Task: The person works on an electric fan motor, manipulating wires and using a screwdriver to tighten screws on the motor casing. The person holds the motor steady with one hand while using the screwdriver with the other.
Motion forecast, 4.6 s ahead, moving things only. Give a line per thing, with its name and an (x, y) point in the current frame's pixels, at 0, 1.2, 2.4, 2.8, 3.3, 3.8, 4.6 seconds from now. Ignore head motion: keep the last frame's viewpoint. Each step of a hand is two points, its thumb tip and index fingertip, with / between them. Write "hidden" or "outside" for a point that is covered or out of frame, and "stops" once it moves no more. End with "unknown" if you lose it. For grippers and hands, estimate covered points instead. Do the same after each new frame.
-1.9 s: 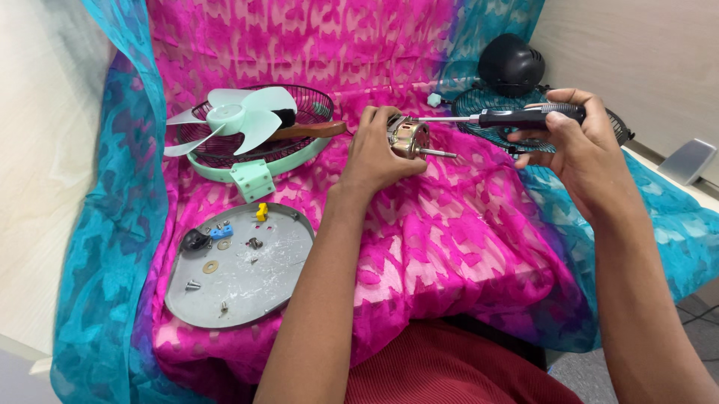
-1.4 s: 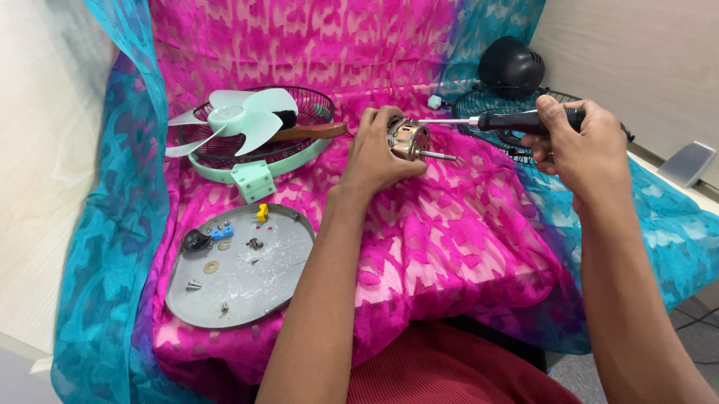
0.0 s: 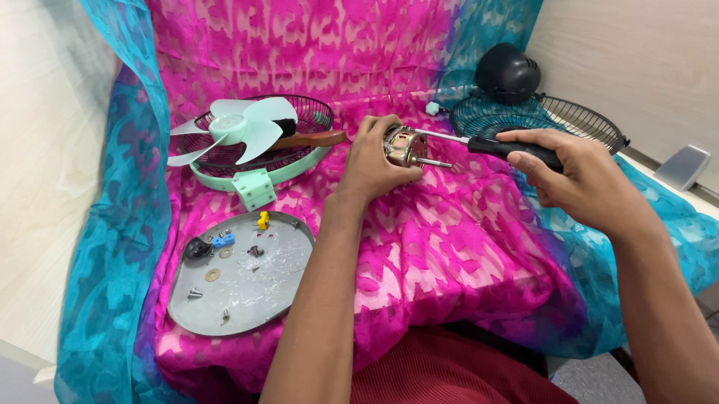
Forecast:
right hand: (510, 158)/(506, 141) (503, 175)/(492, 145) (525, 160)/(553, 135) (507, 163)/(507, 126) (509, 152)/(503, 129) (514, 142)/(500, 154) (490, 165)/(484, 145)

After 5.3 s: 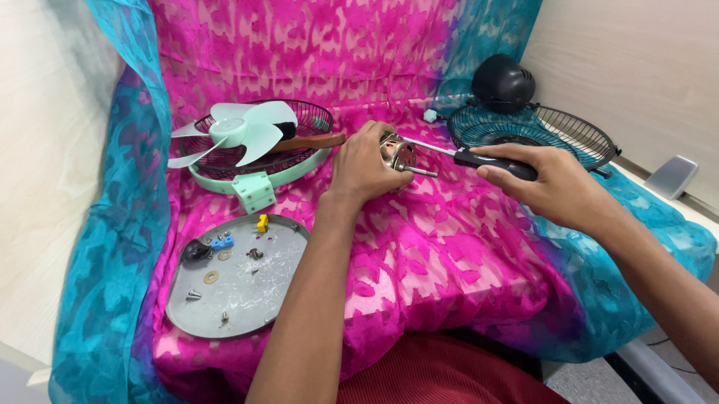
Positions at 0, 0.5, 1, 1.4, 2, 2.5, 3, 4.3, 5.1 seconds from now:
black-handled screwdriver: (470, 158) (467, 164) (465, 157) (465, 155) (465, 157) (468, 159) (467, 161) (469, 167) (488, 162)
right hand: (479, 175)/(471, 152) (472, 180)/(462, 147) (474, 164)/(466, 147) (469, 171)/(463, 144) (473, 171)/(466, 147) (479, 153)/(467, 157) (475, 180)/(488, 162) (481, 171)/(483, 165) (507, 153)/(508, 160)

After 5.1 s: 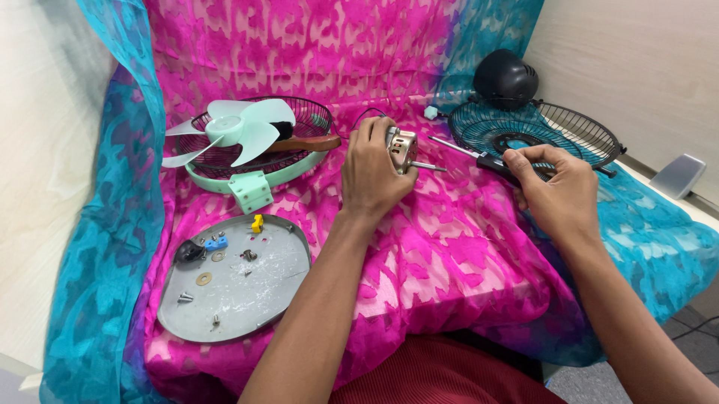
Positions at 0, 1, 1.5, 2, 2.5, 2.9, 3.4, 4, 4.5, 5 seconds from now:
black-handled screwdriver: (489, 163) (479, 174) (478, 176) (476, 177) stops
left hand: (410, 165)/(390, 124) (409, 171)/(381, 134) (410, 172)/(384, 136) (407, 170)/(382, 136) (407, 170)/(383, 135) (407, 169)/(389, 137) (410, 169)/(392, 132) (415, 174)/(391, 131) (415, 163)/(393, 143) (405, 148)/(397, 145)
right hand: (509, 154)/(509, 161) (498, 167)/(502, 168) (494, 169)/(501, 169) (493, 171)/(499, 167) (491, 173)/(500, 168) stops

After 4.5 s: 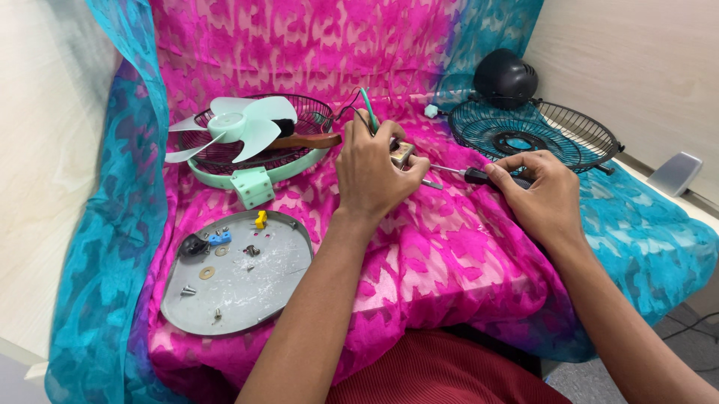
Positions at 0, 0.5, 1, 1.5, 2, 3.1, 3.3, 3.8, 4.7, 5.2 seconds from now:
black-handled screwdriver: (475, 176) (474, 175) (470, 178) (463, 180) (497, 139) (474, 164) (473, 164) (477, 165) (471, 165) (483, 148)
left hand: (417, 158)/(395, 138) (407, 142)/(399, 140) (407, 144)/(399, 142) (401, 139)/(399, 140) (413, 149)/(399, 140) (411, 153)/(397, 139) stops
right hand: (490, 169)/(498, 163) (490, 171)/(499, 167) (482, 177)/(492, 171) (470, 198)/(482, 174) (511, 149)/(520, 138) (494, 165)/(496, 158) (494, 165)/(496, 158) (501, 162)/(504, 157) (489, 172)/(498, 161) (533, 142)/(548, 133)

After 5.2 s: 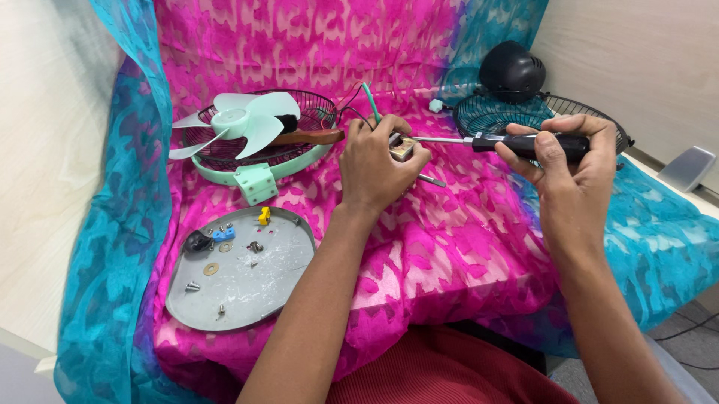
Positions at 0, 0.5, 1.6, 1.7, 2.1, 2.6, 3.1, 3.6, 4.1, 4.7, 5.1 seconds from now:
right hand: (544, 135)/(560, 126) (549, 152)/(546, 125) (553, 134)/(544, 136) (551, 133)/(551, 127) (557, 122)/(531, 138) (549, 132)/(539, 156) (543, 139)/(522, 144) (541, 142)/(536, 138) (537, 150)/(538, 121) (528, 163)/(541, 126) (543, 141)/(543, 116)

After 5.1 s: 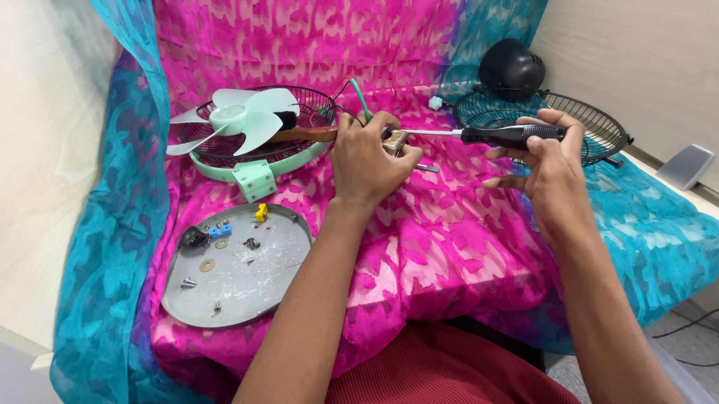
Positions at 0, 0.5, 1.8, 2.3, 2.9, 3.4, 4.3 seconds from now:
left hand: (406, 148)/(393, 130) (406, 146)/(384, 115) (408, 147)/(373, 94) (406, 148)/(373, 95) (400, 146)/(371, 94) (400, 144)/(371, 100) (401, 145)/(369, 94)
right hand: (539, 138)/(539, 114) (533, 145)/(538, 128) (532, 136)/(525, 129) (535, 124)/(520, 125) (534, 117)/(515, 122) (532, 117)/(526, 107) (528, 115)/(517, 127)

